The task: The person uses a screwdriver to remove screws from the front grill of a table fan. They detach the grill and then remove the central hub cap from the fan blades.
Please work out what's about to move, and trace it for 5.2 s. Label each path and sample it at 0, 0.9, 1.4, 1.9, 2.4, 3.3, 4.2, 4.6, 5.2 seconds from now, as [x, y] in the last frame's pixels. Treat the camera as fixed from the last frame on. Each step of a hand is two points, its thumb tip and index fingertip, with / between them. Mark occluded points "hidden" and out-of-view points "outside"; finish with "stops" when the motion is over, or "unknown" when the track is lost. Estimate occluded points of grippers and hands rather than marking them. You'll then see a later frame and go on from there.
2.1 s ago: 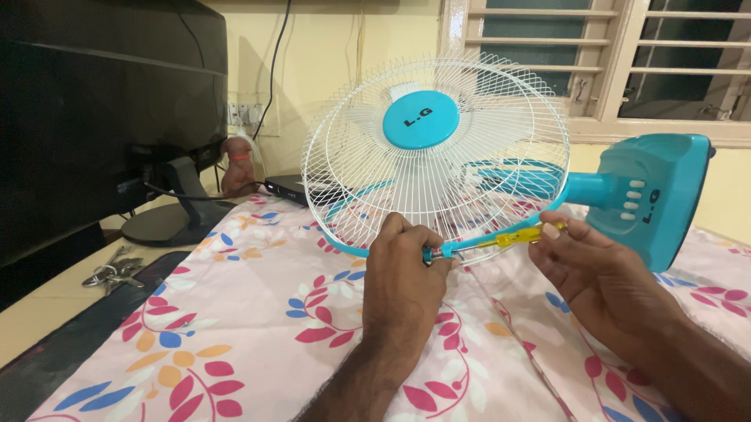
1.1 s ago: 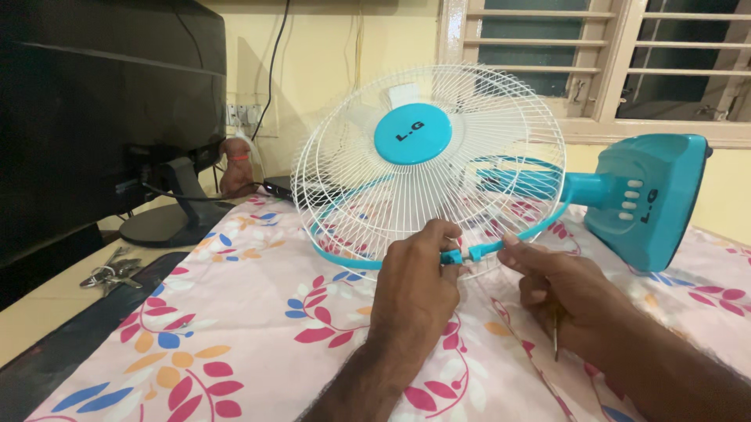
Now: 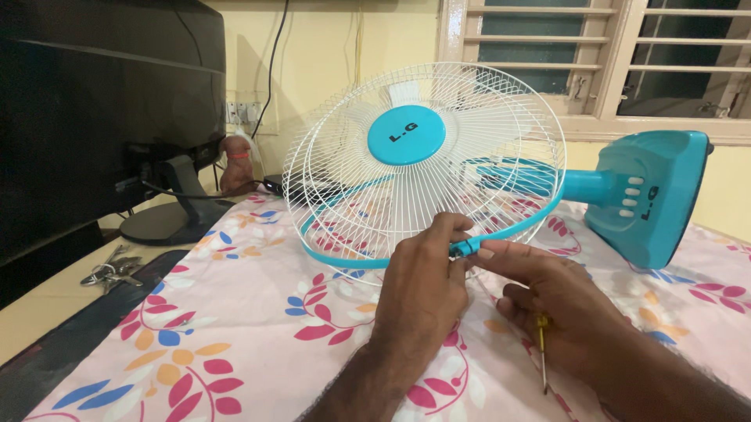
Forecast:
yellow-handled screwdriver: [541, 334] [511, 325] stops
teal plastic grill rim band: [343, 263] [334, 253] [333, 256] [334, 256] [332, 256] [331, 255] [332, 255] [332, 251] [332, 249]
left hand: [460, 260]/[463, 226] [439, 247]/[436, 241] [430, 248]/[436, 248] [426, 248]/[432, 243] [438, 246]/[438, 238] [436, 244]/[435, 235] [436, 248]/[434, 241] [440, 247]/[439, 243] [446, 244]/[436, 240]
right hand: [482, 292]/[470, 259] [465, 240]/[464, 252] [453, 245]/[460, 254] [458, 245]/[459, 253] [463, 241]/[465, 250] stops

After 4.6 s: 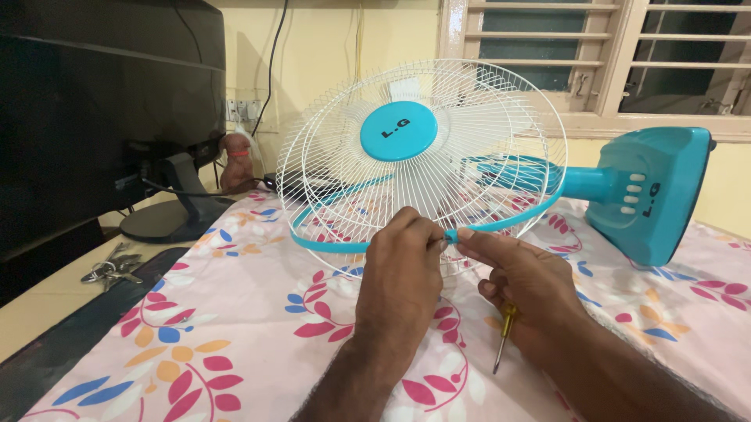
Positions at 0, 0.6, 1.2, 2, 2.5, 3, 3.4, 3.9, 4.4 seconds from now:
yellow-handled screwdriver: [507, 326] [506, 323] [503, 325] [501, 320] [516, 256] [555, 339] [530, 250] stops
teal plastic grill rim band: [331, 247] [331, 246] [331, 248] [331, 248] [334, 225] stops
left hand: [439, 243]/[439, 239] [445, 240]/[436, 235] [430, 252]/[430, 241] [430, 263]/[425, 234] [435, 244]/[433, 213] [452, 238]/[446, 222] [438, 234]/[437, 221] [438, 244]/[439, 214] [439, 244]/[438, 214]
right hand: [465, 237]/[467, 246] [469, 236]/[473, 240] [462, 240]/[467, 244] [472, 233]/[473, 234] [460, 235]/[451, 204] [475, 238]/[465, 213] [469, 248]/[458, 222] [472, 249]/[464, 229] [469, 249]/[462, 228]

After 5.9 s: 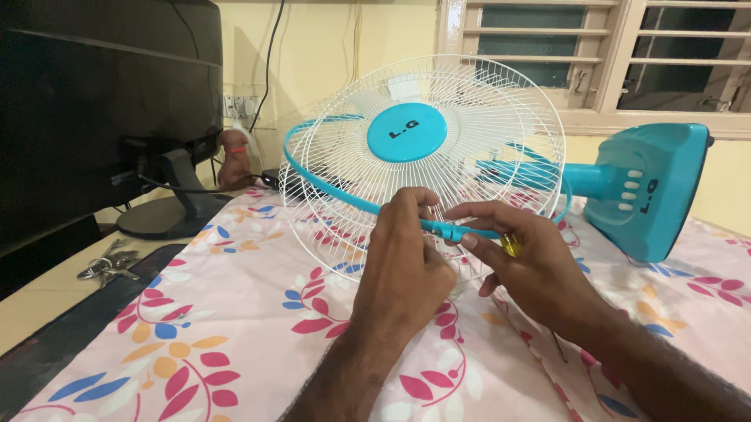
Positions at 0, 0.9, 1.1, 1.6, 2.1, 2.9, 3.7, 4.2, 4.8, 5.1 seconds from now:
yellow-handled screwdriver: [512, 247] [516, 248] [516, 247] [515, 247] [511, 248] [511, 250] [512, 253] [513, 254] [526, 250] [552, 248]
teal plastic grill rim band: [332, 191] [334, 187] [334, 186] [332, 189] [331, 194] [328, 208] [331, 230] [390, 251] [326, 256] [324, 257]
left hand: [423, 251]/[432, 205] [435, 238]/[440, 211] [436, 238]/[444, 215] [434, 215]/[414, 219] [433, 214]/[434, 249] [431, 225]/[440, 255] [296, 288]/[287, 281] [384, 235]/[382, 214] [433, 247]/[444, 224] [445, 248]/[438, 238]
right hand: [468, 241]/[450, 214] [467, 241]/[451, 225] [467, 241]/[450, 225] [467, 241]/[450, 223] [463, 243]/[447, 225] [461, 246]/[444, 227] [457, 247]/[444, 234] [460, 251]/[446, 236] [472, 251]/[464, 227] [483, 254]/[488, 232]

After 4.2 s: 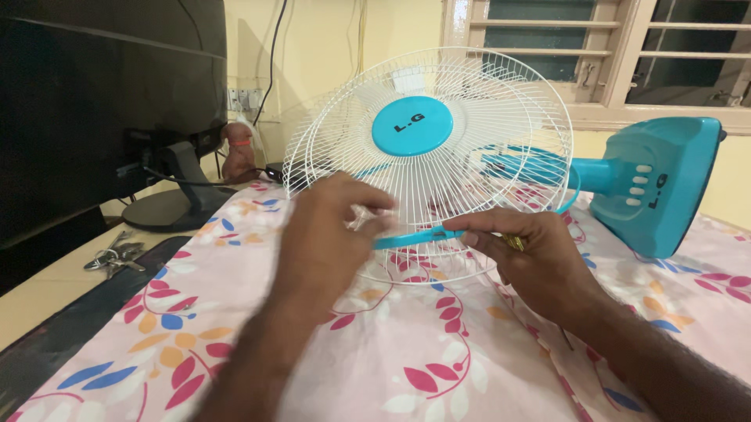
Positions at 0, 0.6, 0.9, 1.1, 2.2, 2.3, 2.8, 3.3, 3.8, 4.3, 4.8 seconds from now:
yellow-handled screwdriver: [518, 245] [531, 241] [557, 239] [551, 242] [547, 236] [547, 239] [548, 239] [568, 238] [552, 238] [542, 236] [532, 233]
teal plastic grill rim band: [393, 241] [330, 246] [327, 247] [328, 246] [329, 290] stops
left hand: [387, 225]/[385, 204] [436, 237]/[448, 215] [449, 239]/[442, 229] [449, 232]/[440, 226] [492, 256]/[490, 251] [496, 249]/[489, 254] [499, 240]/[493, 235] [497, 230]/[493, 225] [481, 227]/[472, 227] [479, 241]/[480, 213] [473, 249]/[492, 226]
right hand: [464, 242]/[449, 227] [476, 242]/[468, 217] [487, 245]/[492, 223] [485, 244]/[484, 225] [499, 242]/[494, 199] [497, 246]/[493, 202] [498, 244]/[497, 212] [506, 236]/[513, 207] [509, 228]/[505, 216] [497, 219]/[495, 208] [536, 202]/[534, 192]

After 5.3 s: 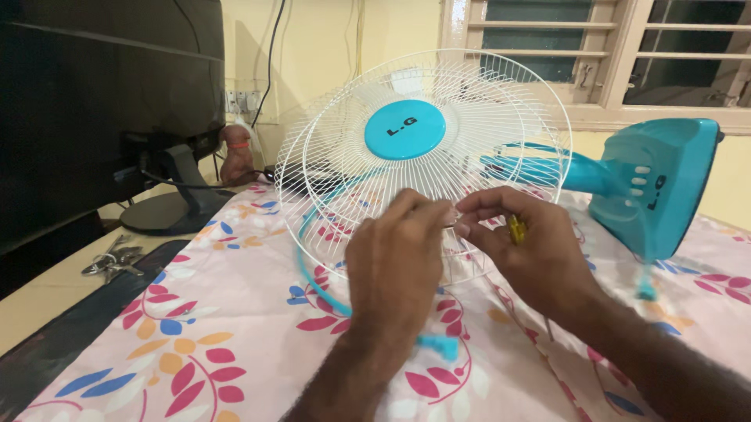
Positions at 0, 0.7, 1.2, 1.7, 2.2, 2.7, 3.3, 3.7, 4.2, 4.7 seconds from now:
small metal screw: [449, 225] [446, 226] [446, 224] [451, 207] [460, 209] [458, 212] stops
left hand: [443, 216]/[450, 207] [285, 290]/[269, 275] [290, 291]/[289, 276] [381, 214]/[388, 205] [448, 214]/[453, 207] [442, 210]/[450, 203] [453, 215]/[454, 209] [447, 212]/[453, 210] stops
right hand: [463, 231]/[462, 213] [464, 233]/[460, 222] [463, 230]/[459, 218] [470, 215]/[464, 204] [476, 212]/[474, 202] [478, 218]/[473, 206] [475, 209]/[478, 220] [476, 219]/[479, 209] [469, 224]/[477, 219] [472, 221]/[478, 222]

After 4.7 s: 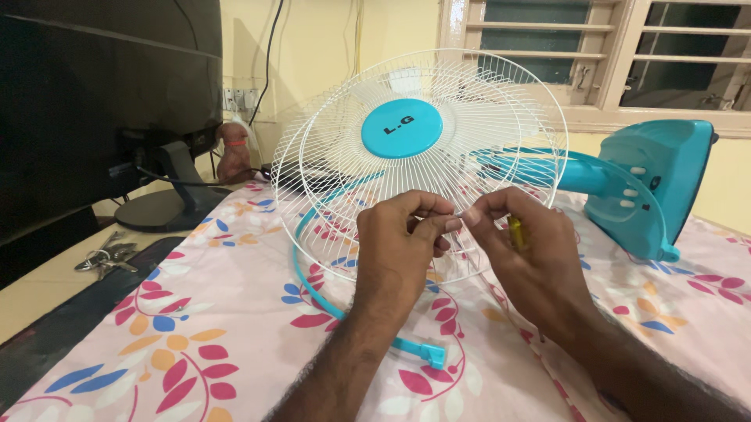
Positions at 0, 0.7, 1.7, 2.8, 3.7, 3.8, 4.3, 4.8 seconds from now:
yellow-handled screwdriver: [516, 236] [516, 237] [512, 238] [551, 285] [553, 299] [553, 299] [580, 298] [641, 296]
teal plastic grill rim band: [317, 298] [317, 298] [317, 298] [317, 298] [317, 298] [317, 298] [366, 333] [361, 321]
left hand: [445, 212]/[453, 210] [446, 216]/[453, 211] [452, 215]/[457, 211] [450, 217]/[452, 214] [281, 284]/[237, 264] [283, 297]/[249, 282] [347, 274]/[335, 268] [315, 273]/[291, 249]
right hand: [472, 218]/[478, 219] [473, 221]/[478, 219] [472, 214]/[477, 235] [547, 219]/[534, 217] [543, 243]/[533, 233] [541, 243]/[530, 233] [615, 241]/[602, 240] [701, 188]/[710, 202]

